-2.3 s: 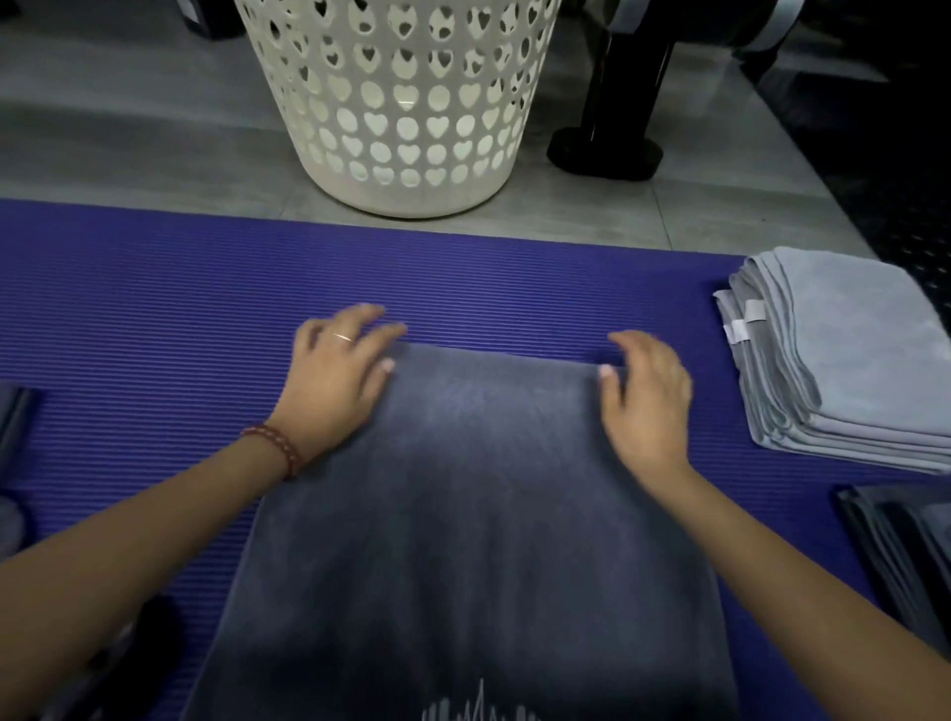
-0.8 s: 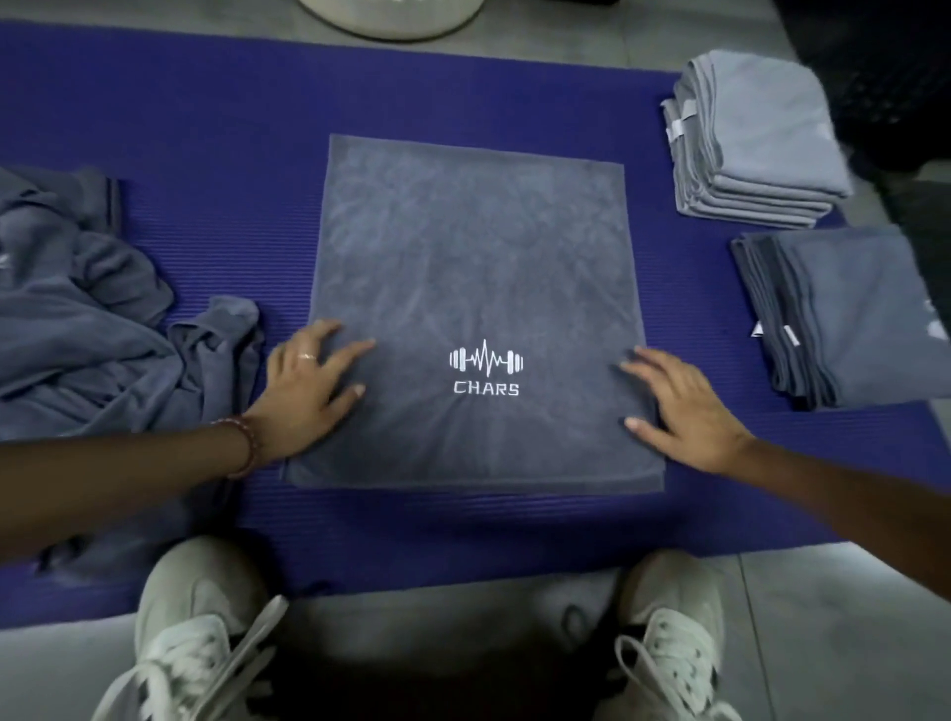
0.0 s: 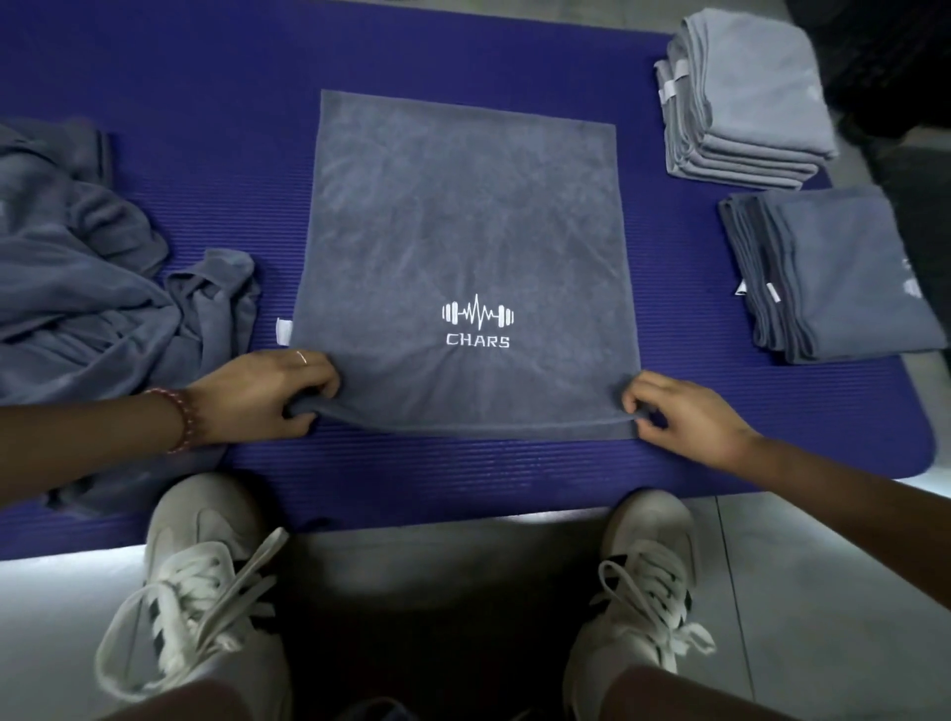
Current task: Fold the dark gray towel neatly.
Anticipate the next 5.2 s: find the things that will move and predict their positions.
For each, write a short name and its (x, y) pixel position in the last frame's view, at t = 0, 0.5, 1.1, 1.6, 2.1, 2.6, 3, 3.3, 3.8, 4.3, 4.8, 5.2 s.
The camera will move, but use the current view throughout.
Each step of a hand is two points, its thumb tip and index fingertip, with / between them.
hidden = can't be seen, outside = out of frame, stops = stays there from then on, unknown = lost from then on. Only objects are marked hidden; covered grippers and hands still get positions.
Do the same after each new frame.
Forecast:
dark gray towel with white logo: (470, 260) (471, 265) (470, 267) (472, 276) (545, 29) (502, 247) (504, 302) (503, 299) (503, 302) (501, 298) (502, 290) (502, 287)
left hand: (309, 418)/(326, 398) (321, 415)/(293, 408) (346, 250)/(343, 226) (344, 186)/(353, 171) outside (337, 301)/(352, 302) (326, 364)/(339, 371) (394, 252)/(378, 215) (398, 259)/(389, 225) (373, 200)/(369, 210) (359, 169)/(362, 185) (366, 170)/(361, 180)
right hand: (643, 424)/(636, 414) (622, 418)/(635, 426) (596, 274)/(601, 243) (630, 235)/(618, 192) (791, 97)/(798, 11) (651, 330)/(667, 320) (661, 370)/(679, 359) (639, 267)/(645, 232) (629, 248)/(638, 247) (655, 227)/(656, 241) (650, 210)/(650, 225) (643, 211)/(651, 219)

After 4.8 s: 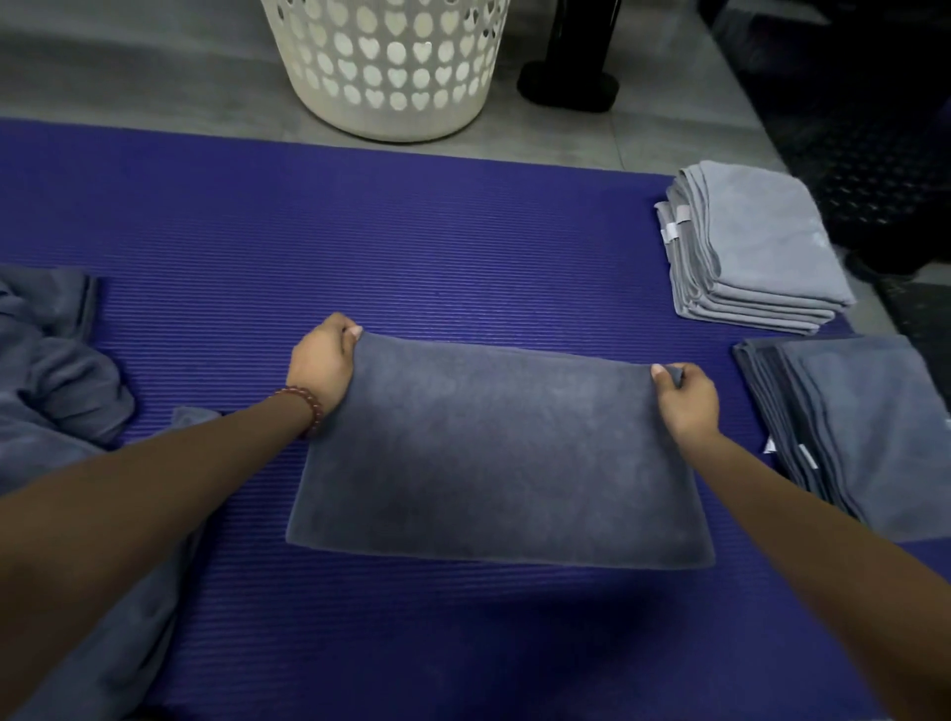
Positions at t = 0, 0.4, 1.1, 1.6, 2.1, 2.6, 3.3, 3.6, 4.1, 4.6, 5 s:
dark gray towel with white logo: (502, 449) (502, 444) (503, 448) (504, 449) (501, 450) (411, 440) (408, 443) (411, 442) (442, 437) (933, 354) (905, 430)
left hand: (352, 323)/(355, 338) (360, 321)/(354, 330) (333, 481)/(354, 465) (329, 511)/(322, 469) (328, 490)/(318, 425) (372, 417)/(349, 361) (358, 468)/(348, 396) (368, 463)/(363, 379) (402, 442)/(407, 360) (898, 381)/(879, 286) (900, 511)/(901, 433)
right hand: (663, 363)/(663, 376) (655, 363)/(664, 371) (668, 516)/(662, 478) (669, 524)/(701, 490) (673, 481)/(680, 471) (397, 504)/(429, 396) (438, 531)/(445, 441) (454, 473)/(465, 394) (510, 464)/(507, 383) outside outside

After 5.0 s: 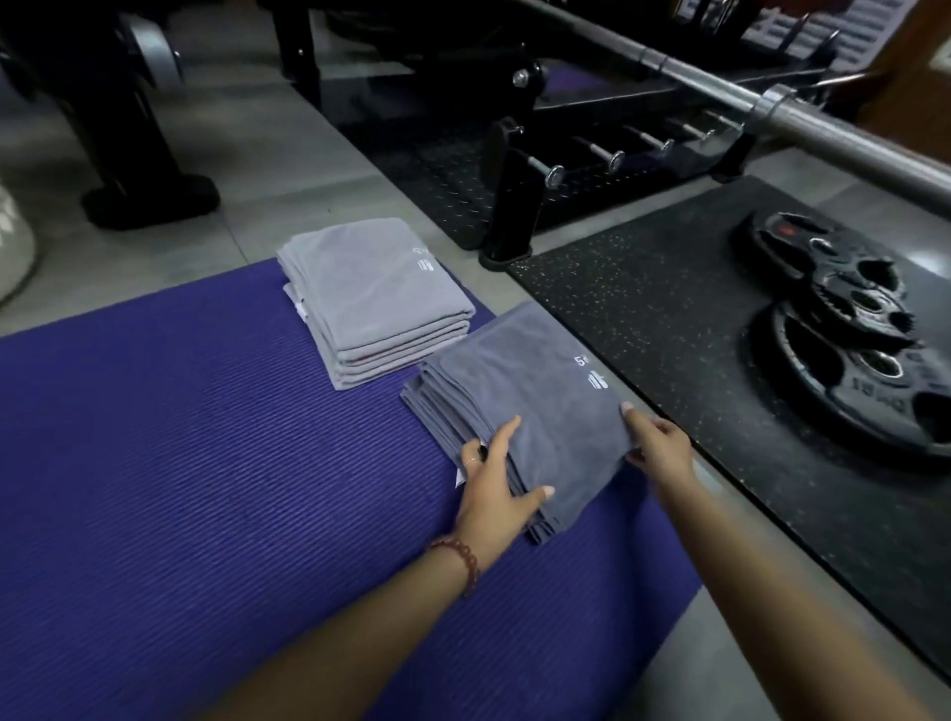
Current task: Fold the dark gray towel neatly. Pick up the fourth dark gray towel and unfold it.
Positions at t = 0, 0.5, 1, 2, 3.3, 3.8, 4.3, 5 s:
left hand: (551, 489)/(523, 419) (536, 466)/(529, 429) (501, 403)/(455, 375) (478, 367)/(438, 310) outside outside outside outside
right hand: (619, 409)/(621, 422) (621, 417)/(640, 415) (580, 448)/(617, 418) (577, 433)/(623, 392) outside outside outside (10, 444)/(18, 479)

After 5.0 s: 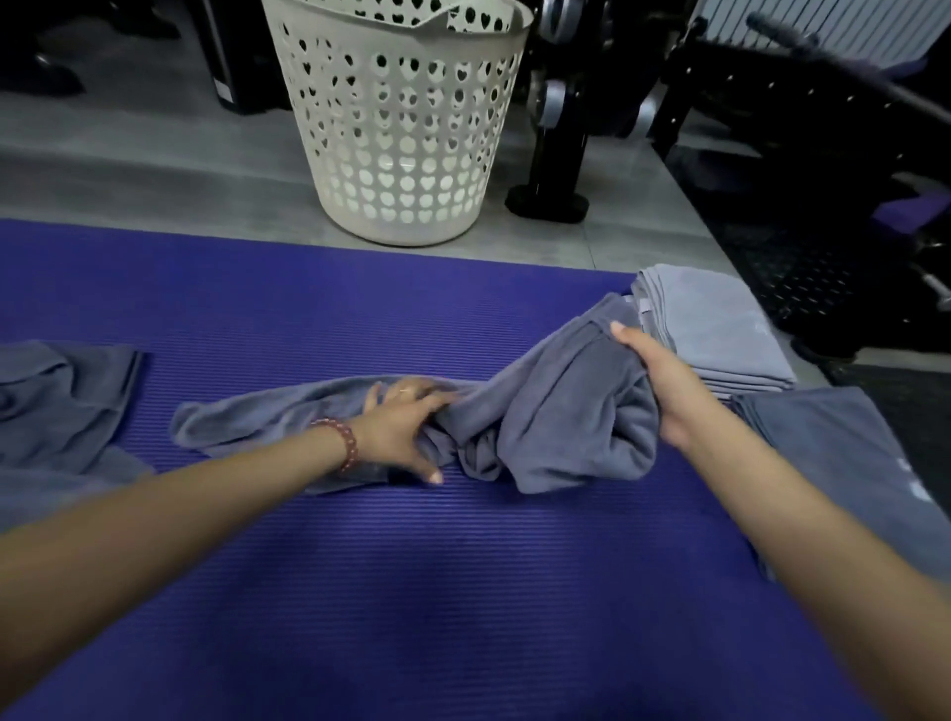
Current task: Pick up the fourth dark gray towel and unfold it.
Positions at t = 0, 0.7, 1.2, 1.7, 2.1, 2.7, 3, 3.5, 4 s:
dark gray towel with white logo: (483, 416) (468, 371) (464, 410) (445, 427) (440, 401) (481, 417) (478, 444) (478, 429) (494, 485)
left hand: (448, 477)/(455, 398) (434, 300)/(389, 236) (463, 484)/(452, 441) (381, 525)/(374, 508) (354, 435)/(349, 407) (350, 451)/(347, 441) (346, 495)/(335, 474) (309, 491)/(319, 471) (303, 652)/(334, 600)
right hand: (603, 325)/(582, 345) (574, 355)/(547, 364) (518, 517)/(481, 494) (512, 468)/(520, 442) (591, 378)/(577, 378) (688, 478)/(667, 487) (621, 527)/(614, 517) (650, 512)/(628, 486) (667, 625)/(647, 599)

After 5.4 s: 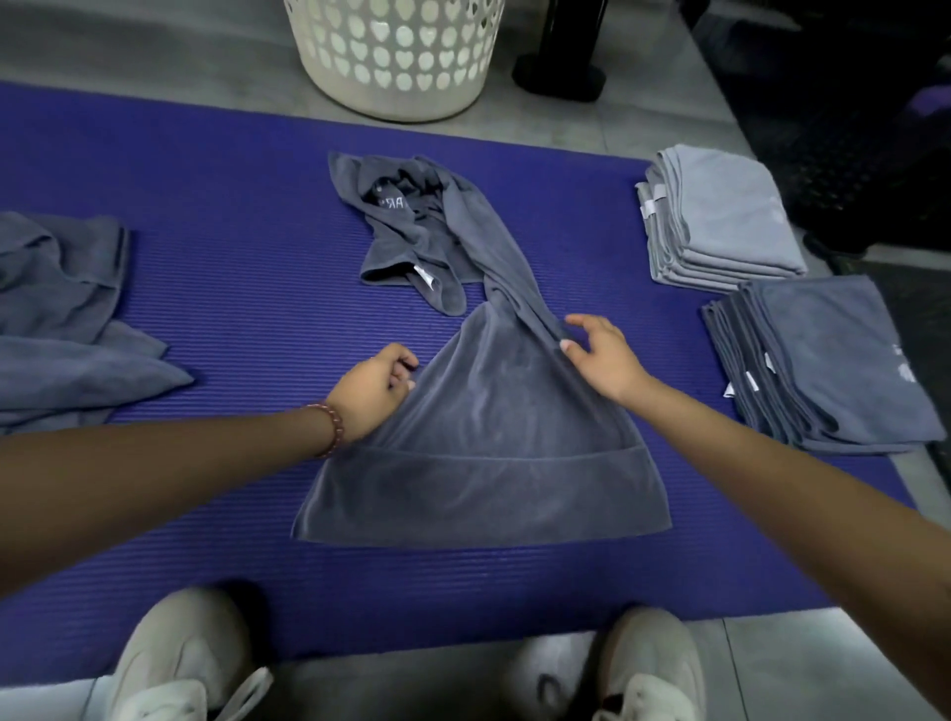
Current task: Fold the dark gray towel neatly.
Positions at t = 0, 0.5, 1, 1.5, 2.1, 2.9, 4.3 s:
dark gray towel with white logo: (498, 349) (502, 345) (484, 360) (484, 299) (489, 380) (481, 379) (504, 178)
left hand: (407, 381)/(413, 365) (375, 337)/(379, 350) (402, 279)/(361, 245) (332, 148)/(332, 148) (443, 334)/(438, 294) (358, 296)/(355, 258) outside
right hand: (563, 343)/(570, 318) (593, 275)/(593, 277) (552, 270)/(571, 238) (562, 160)/(556, 148) (531, 287)/(520, 258) (566, 360)/(572, 344) outside

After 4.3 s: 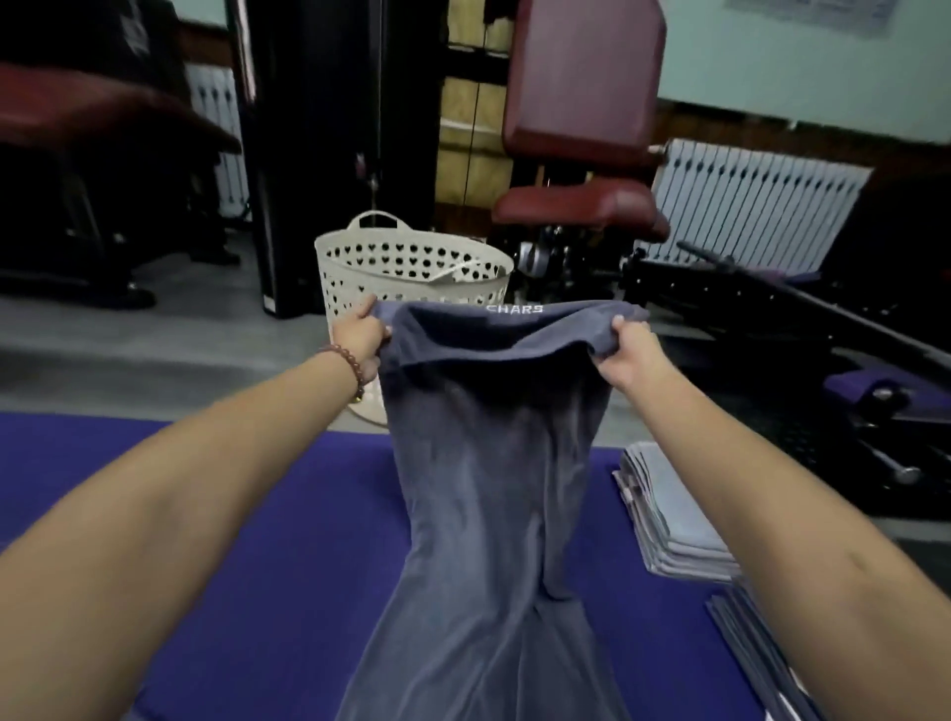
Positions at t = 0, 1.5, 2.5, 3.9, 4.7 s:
dark gray towel with white logo: (490, 498) (492, 676) (485, 719) (518, 533) (508, 555)
left hand: (377, 335)/(370, 299) outside/(307, 693) outside (507, 345)/(529, 312) (476, 315)/(491, 306)
right hand: (612, 322)/(610, 317) outside/(685, 689) outside (601, 436)/(582, 442) (564, 598)/(565, 555)

